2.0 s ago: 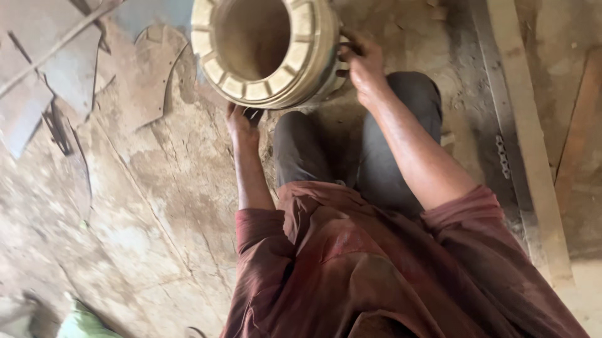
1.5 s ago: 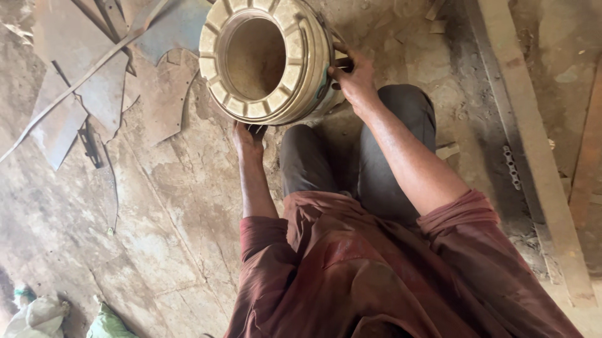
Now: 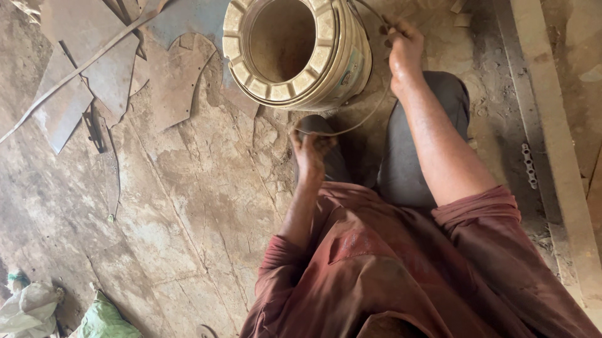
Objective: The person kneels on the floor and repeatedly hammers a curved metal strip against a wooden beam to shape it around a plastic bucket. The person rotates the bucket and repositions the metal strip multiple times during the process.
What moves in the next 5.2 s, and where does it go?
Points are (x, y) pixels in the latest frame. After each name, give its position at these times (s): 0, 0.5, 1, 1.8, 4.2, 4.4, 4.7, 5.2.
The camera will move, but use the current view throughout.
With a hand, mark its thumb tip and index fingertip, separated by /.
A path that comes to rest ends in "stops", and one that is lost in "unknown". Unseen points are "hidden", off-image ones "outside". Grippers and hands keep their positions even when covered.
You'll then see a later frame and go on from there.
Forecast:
cream plastic bucket: (296, 49) (296, 49) (296, 55) (337, 34) hidden (382, 39) (384, 30) (373, 34)
curved metal strip: (367, 118) (356, 113) (346, 90) (328, 92) hidden (369, 58) (366, 64) (356, 68)
left hand: (313, 134)/(300, 124) (293, 126)/(287, 121) (267, 105)/(258, 98) (286, 79)/(275, 68) (301, 102)/(313, 99) (301, 84)/(312, 77) (320, 65)/(321, 58) (325, 70)/(319, 55)
right hand: (392, 36)/(384, 18) (382, 41)/(380, 30) (362, 56)/(365, 40) (387, 56)/(396, 13) unknown

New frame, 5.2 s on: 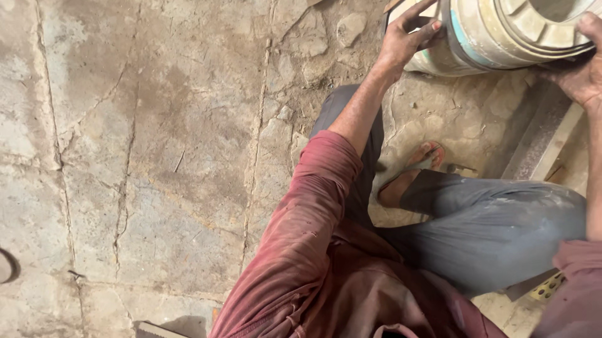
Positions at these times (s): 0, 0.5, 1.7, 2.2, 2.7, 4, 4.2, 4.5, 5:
cream plastic bucket: (499, 34) (481, 27) (487, 13) (489, 13) (496, 28) outside outside outside outside
curved metal strip: (461, 52) (457, 50) (459, 47) (449, 49) (440, 58) (469, 53) (468, 52) (469, 55) (470, 58)
left hand: (434, 25)/(429, 2) (446, 17)/outside (447, 5)/outside (436, 3)/outside (425, 3)/outside outside outside outside outside
right hand: (583, 19)/(548, 16) (558, 33)/(532, 28) (581, 34)/(558, 24) (554, 39)/(555, 26) (558, 49)/(542, 39) (556, 11)/(541, 14) (545, 16)/(527, 21) (547, 15)/(535, 17) (550, 23)/outside

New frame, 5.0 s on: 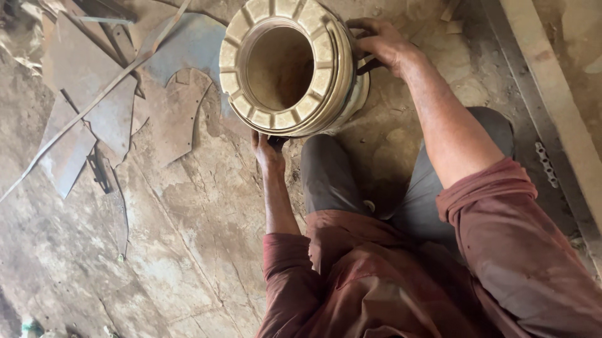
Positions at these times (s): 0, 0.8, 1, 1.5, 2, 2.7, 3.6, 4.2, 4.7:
cream plastic bucket: (292, 68) (297, 66) (295, 65) (297, 68) (296, 61) (297, 66) (298, 76) (279, 72) (279, 72)
curved metal strip: (346, 101) (352, 98) (353, 97) (356, 95) (350, 101) (357, 103) (353, 113) (342, 129) (344, 126)
right hand: (355, 47)/(349, 24) (356, 37)/(353, 26) (356, 39)/(353, 28) (356, 33)/(358, 23) (355, 33)/(355, 24) (364, 33)/(354, 27) (360, 67)/(357, 64) (364, 60)/(363, 59) (366, 57)/(365, 55)

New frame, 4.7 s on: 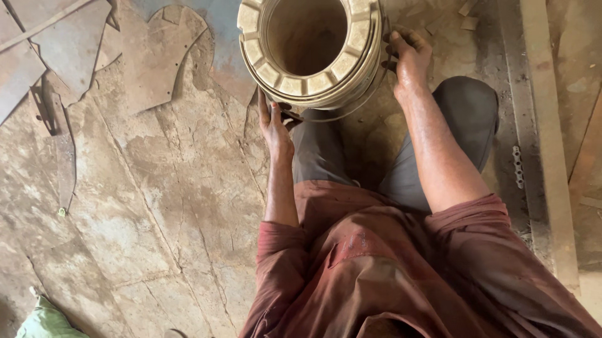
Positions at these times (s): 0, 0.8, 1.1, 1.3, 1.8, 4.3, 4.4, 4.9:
curved metal strip: (357, 106) (367, 118) (423, 133) (411, 138) (478, 123) hidden (513, 79) (520, 76)
metal-handled hammer: hidden hidden (468, 188) (468, 188) (468, 188) (596, 116) outside (594, 116)
left hand: (274, 102)/(260, 87) (303, 152)/(294, 120) (381, 143)/(364, 107) (390, 155)/(379, 125) (483, 116)/(481, 113) (524, 75)/(512, 78) (525, 74)/(512, 76) (521, 78)/(522, 71)
right hand: (394, 34)/(392, 32) (445, 42)/(441, 41) (544, 95)/(544, 96) (541, 124)/(537, 129) outside (569, 124)/(577, 124) outside (571, 126)/(574, 127)

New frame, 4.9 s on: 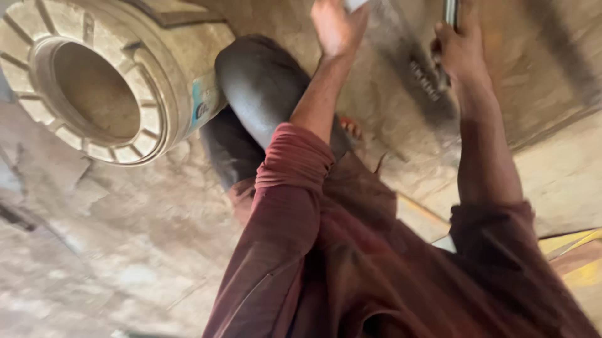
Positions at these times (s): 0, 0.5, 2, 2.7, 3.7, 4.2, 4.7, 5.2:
curved metal strip: (356, 5) (353, 2) outside (361, 1) outside outside (348, 3) (336, 19)
metal-handled hammer: (451, 17) (536, 4) (470, 4) (489, 28) outside (498, 3) (492, 17) (476, 60)
left hand: (358, 5)/outside outside outside outside (329, 28)/(315, 53) (326, 24)/(316, 51) (321, 31)/(312, 54) (328, 25)/(328, 34)
right hand: (445, 25)/(452, 21) outside (458, 32)/(455, 28) (480, 43)/(485, 26) (482, 23)/outside (489, 23)/(486, 23) (453, 44)/(471, 10) (445, 45)/(444, 36)

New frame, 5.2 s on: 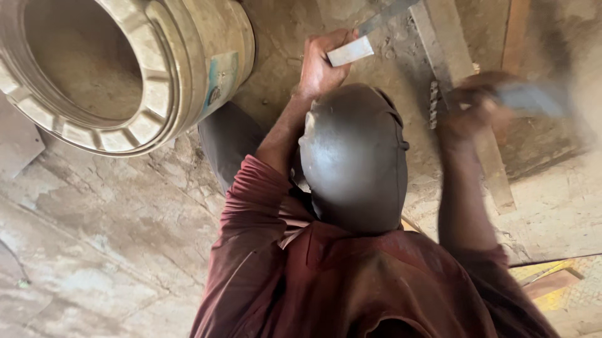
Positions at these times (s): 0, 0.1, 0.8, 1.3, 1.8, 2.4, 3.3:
curved metal strip: (367, 28) (371, 21) (381, 20) (387, 16) (388, 11) (386, 14) outside
metal-handled hammer: (529, 98) (456, 26) (548, 42) (492, 40) (456, 14) (487, 24) (475, 28)
left hand: (358, 32)/(353, 43) (360, 33)/(353, 42) (358, 38)/(353, 43) (360, 38)/(356, 39) (361, 38)/(359, 37) (359, 43)/(357, 33) (373, 14)/(370, 15)
right hand: (482, 77)/(477, 67) (454, 58)/(448, 67) (485, 85)/(476, 85) (458, 73)/(457, 69) (448, 61)/(439, 73) (461, 76)/(460, 74) (451, 70)/(448, 73)

